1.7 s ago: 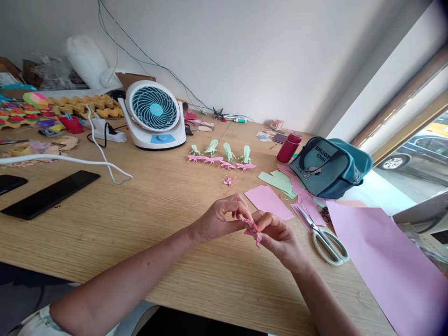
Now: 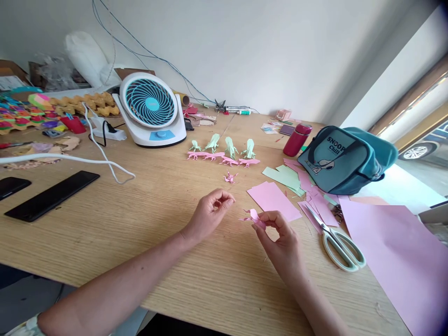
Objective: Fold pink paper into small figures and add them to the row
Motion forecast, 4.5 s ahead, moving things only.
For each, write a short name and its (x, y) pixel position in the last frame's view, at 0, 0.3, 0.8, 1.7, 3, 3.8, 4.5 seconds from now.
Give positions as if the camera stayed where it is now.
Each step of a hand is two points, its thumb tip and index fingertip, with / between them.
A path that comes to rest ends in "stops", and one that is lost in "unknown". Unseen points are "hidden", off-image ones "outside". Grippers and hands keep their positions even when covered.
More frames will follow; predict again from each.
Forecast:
pink folded paper figure piece: (255, 218) (255, 217) (255, 217) (264, 209) (265, 214) (264, 212) (257, 219)
small pink folded paper piece: (230, 177) (230, 177) (231, 178) (240, 194) (239, 204) (239, 196) (240, 196)
left hand: (232, 201)/(234, 205) (223, 184)/(228, 177) (237, 176)/(231, 171) (244, 187)/(244, 192) (247, 195)/(246, 194) (240, 199)/(245, 190) (245, 196)/(245, 187)
right hand: (257, 224)/(258, 224) (257, 223)/(258, 221) (258, 223)/(257, 222) (267, 217)/(268, 214) (266, 219)/(267, 218) (266, 219)/(267, 218) (260, 226)/(259, 227)

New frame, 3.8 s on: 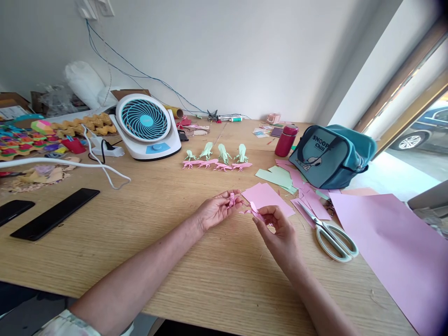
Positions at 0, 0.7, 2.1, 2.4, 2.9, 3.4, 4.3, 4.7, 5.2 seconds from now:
pink folded paper figure piece: (255, 211) (248, 218) (257, 216) (263, 208) (265, 207) (260, 213) (267, 216) (263, 217) (260, 219)
small pink folded paper piece: (232, 199) (232, 198) (239, 211) (239, 211) (246, 218) (247, 223) (239, 208) (243, 211) (245, 214)
left hand: (233, 202)/(238, 192) (236, 197)/(237, 190) (246, 218)/(246, 211) (245, 216)/(245, 209) (254, 222)/(253, 219) (252, 227)/(257, 218) (245, 210)/(245, 206) (247, 215)/(248, 210) (248, 218)/(250, 211)
right hand: (256, 217)/(258, 216) (251, 224)/(250, 225) (258, 220)/(257, 220) (264, 213)/(267, 212) (269, 212)/(268, 211) (264, 215)/(262, 214) (268, 218)/(267, 216) (266, 220)/(261, 219) (264, 223)/(258, 221)

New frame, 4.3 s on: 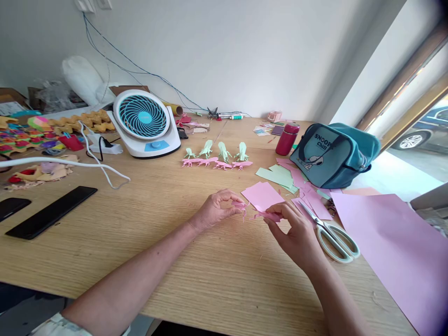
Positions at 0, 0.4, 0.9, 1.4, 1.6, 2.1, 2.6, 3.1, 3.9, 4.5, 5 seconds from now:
pink folded paper figure piece: (268, 216) (264, 217) (261, 219) (259, 219) (258, 220) (262, 223) (263, 223) (264, 222) (264, 219) (258, 222) (257, 219)
small pink folded paper piece: (239, 207) (243, 211) (246, 214) (245, 214) (245, 215) (246, 215) (246, 214) (246, 214) (247, 211) (248, 216) (249, 216)
left hand: (245, 210)/(245, 205) (248, 215)/(248, 210) (249, 217)/(250, 211) (247, 217)/(250, 211) (247, 216)/(251, 211) (249, 218)/(252, 210) (252, 219)/(253, 213) (251, 219)/(254, 211) (252, 218)/(253, 210) (253, 221)/(255, 216) (249, 219)/(255, 214)
right hand: (269, 218)/(267, 216) (267, 220)/(262, 219) (265, 223)/(259, 221) (261, 224)/(254, 219) (261, 223)/(253, 218) (258, 222)/(256, 221) (258, 221)/(256, 221) (259, 220)/(256, 219) (258, 218)/(258, 216) (258, 217)/(259, 225) (259, 215)/(257, 221)

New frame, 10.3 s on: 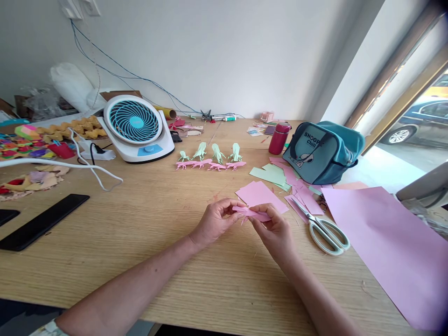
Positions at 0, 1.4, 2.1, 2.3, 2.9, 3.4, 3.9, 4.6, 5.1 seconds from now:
pink folded paper figure piece: (258, 216) (254, 219) (254, 219) (255, 218) (256, 217) (257, 216) (249, 204) (243, 202) (247, 216)
small pink folded paper piece: (241, 211) (240, 216) (240, 216) (241, 215) (240, 214) (241, 215) (236, 210) (230, 205) (237, 210)
left hand: (246, 215)/(246, 208) (243, 218)/(248, 216) (246, 219)/(248, 216) (246, 218)/(248, 214) (244, 216)/(249, 212) (242, 217)/(249, 213) (235, 212)/(239, 212) (231, 208)/(231, 206) (234, 210)/(240, 204)
right hand: (250, 216)/(250, 212) (247, 218)/(246, 219) (248, 217)/(246, 218) (252, 216)/(248, 217) (251, 217)/(250, 215) (250, 216)/(251, 212) (259, 208)/(259, 200) (258, 208)/(258, 202) (257, 212)/(255, 208)

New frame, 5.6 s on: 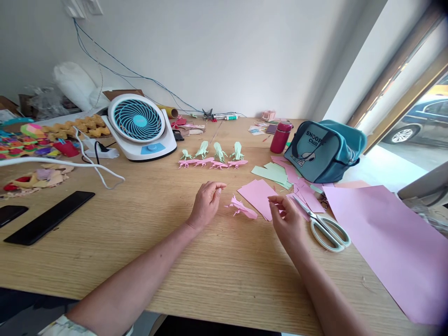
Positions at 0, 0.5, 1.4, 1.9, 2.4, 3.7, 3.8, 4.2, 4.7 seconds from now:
left hand: (220, 189)/(226, 188) (234, 201)/(238, 200) (232, 203)/(237, 195) (231, 199)/(233, 193) (232, 201)/(234, 197) (228, 195)/(234, 191) (227, 195)/(233, 191) (235, 205)/(235, 201) (235, 206)/(238, 205)
right hand: (272, 203)/(268, 200) (257, 212)/(258, 209) (256, 214)/(251, 215) (251, 226)/(249, 218) (249, 232)/(250, 215) (250, 229)/(250, 213) (252, 228)/(251, 214) (245, 213)/(241, 206) (241, 210)/(239, 209)

